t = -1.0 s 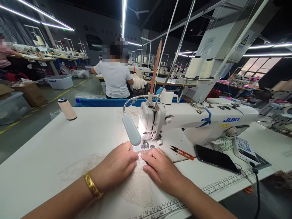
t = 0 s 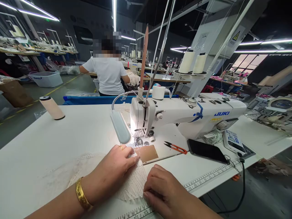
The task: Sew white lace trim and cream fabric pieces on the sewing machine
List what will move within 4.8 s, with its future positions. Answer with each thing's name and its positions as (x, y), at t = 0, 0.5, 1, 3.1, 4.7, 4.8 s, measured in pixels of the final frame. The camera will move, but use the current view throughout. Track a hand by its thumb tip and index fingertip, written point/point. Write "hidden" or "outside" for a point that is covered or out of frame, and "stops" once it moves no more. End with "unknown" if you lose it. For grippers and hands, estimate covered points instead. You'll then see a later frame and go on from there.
white lace fabric piece: (135, 181) (136, 181) (130, 179) (133, 166) (135, 160) (135, 160)
left hand: (130, 160)/(135, 164) (134, 161)/(134, 166) (127, 152)/(125, 157) (130, 156)/(128, 162) (130, 158)/(129, 167) (131, 160)/(128, 169)
right hand: (145, 194)/(147, 199) (146, 171)/(139, 168) (147, 170)/(138, 169) (141, 162)/(136, 161) (144, 165)/(140, 172) (144, 165)/(141, 172)

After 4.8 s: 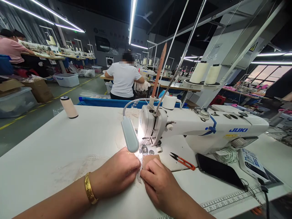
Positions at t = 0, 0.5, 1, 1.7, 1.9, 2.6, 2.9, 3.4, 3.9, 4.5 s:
white lace fabric piece: (140, 168) (139, 168) (139, 165) (140, 159) (140, 159) (141, 161) (140, 159) (138, 160) (140, 156) (137, 155)
left hand: (135, 167)/(132, 177) (138, 164)/(133, 174) (138, 165)/(133, 175) (136, 163)/(136, 172) (135, 164)/(135, 173) (135, 166)/(136, 176) (136, 166)/(135, 177) (132, 169)/(130, 178) (135, 159)/(134, 166) (136, 153)/(133, 162)
right hand: (149, 176)/(145, 183) (149, 172)/(145, 180) (150, 175)/(146, 182) (151, 172)/(145, 178) (151, 173)/(144, 177) (152, 174)/(144, 177) (152, 174)/(145, 177) (151, 173)/(142, 175) (149, 165)/(141, 163) (151, 160)/(147, 149)

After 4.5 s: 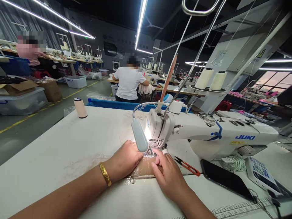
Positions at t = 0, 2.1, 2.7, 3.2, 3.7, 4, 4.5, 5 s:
white lace fabric piece: (144, 155) (125, 126) hidden hidden hidden hidden hidden hidden
white lace fabric piece: (89, 164) outside (146, 205) (147, 192) (146, 188) (140, 183) (139, 187) (140, 188)
left hand: (142, 154)/(139, 162) outside (137, 177)/(133, 167) (152, 167)/(145, 176) (143, 168)/(143, 162) (144, 161)/(143, 167) (145, 161)/(146, 168) (142, 164)/(142, 171)
right hand: (156, 162)/(152, 150) (112, 184)/(105, 180) (151, 185)/(156, 185) (155, 167)/(153, 166) (164, 209)/(162, 212) (150, 202)/(150, 209) (153, 202)/(151, 207) (153, 204)/(155, 211)

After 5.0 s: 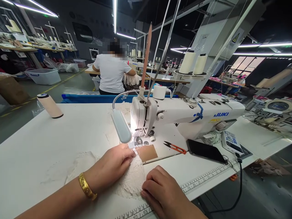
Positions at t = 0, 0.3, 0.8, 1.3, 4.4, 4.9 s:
white lace fabric piece: (132, 178) (130, 179) (131, 180) (132, 181) (134, 163) (135, 163)
left hand: (131, 156)/(132, 162) (129, 154)/(128, 155) (123, 159)/(128, 157) (124, 160)/(127, 165) unknown
right hand: (145, 189)/(147, 195) (143, 191)/(146, 190) (138, 162)/(132, 154) (139, 162)/(132, 157) (143, 165)/(140, 167) (142, 166)/(138, 170)

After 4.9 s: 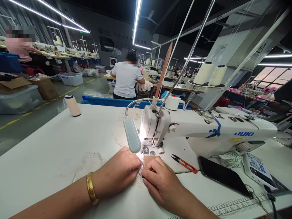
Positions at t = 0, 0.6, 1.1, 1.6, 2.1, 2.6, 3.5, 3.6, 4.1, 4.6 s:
white lace fabric piece: (140, 172) (140, 168) (140, 165) (141, 160) (142, 157) (143, 157) (142, 154) (142, 154) (140, 154) (129, 128)
left hand: (137, 166)/(134, 176) (139, 164)/(136, 173) (137, 161)/(134, 171) (135, 163)/(135, 173) (139, 159)/(141, 167) (139, 161)/(137, 170) (137, 157)/(133, 166) (137, 155)/(132, 165) (136, 153)/(137, 160) (130, 127)/(131, 126)
right hand: (148, 177)/(143, 180) (149, 173)/(145, 177) (149, 173)/(144, 174) (149, 173)/(143, 175) (150, 170)/(143, 169) (150, 170)/(144, 168) (148, 166)/(142, 165) (148, 165)/(143, 164) (151, 160)/(147, 152) (152, 161)/(147, 157)

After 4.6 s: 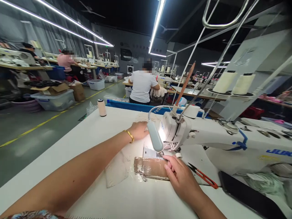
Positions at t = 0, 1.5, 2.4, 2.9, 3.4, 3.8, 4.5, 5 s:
white lace fabric piece: (117, 171) (149, 190) (152, 190) (149, 189) (153, 179) (152, 178) (157, 198) (162, 170)
left hand: (147, 129)/(148, 128) (153, 169)/(150, 166) (152, 166)/(151, 171) (153, 164)/(149, 167) (148, 163)/(142, 163) (146, 158)/(140, 160) (141, 156)/(132, 163) (148, 171)/(156, 168)
right hand: (168, 164)/(163, 159) (160, 169)/(159, 172) (158, 170)/(159, 172) (155, 185)/(156, 168) (164, 166)/(164, 168) (166, 165)/(166, 168) (180, 192)/(185, 191) (176, 161)/(172, 152)

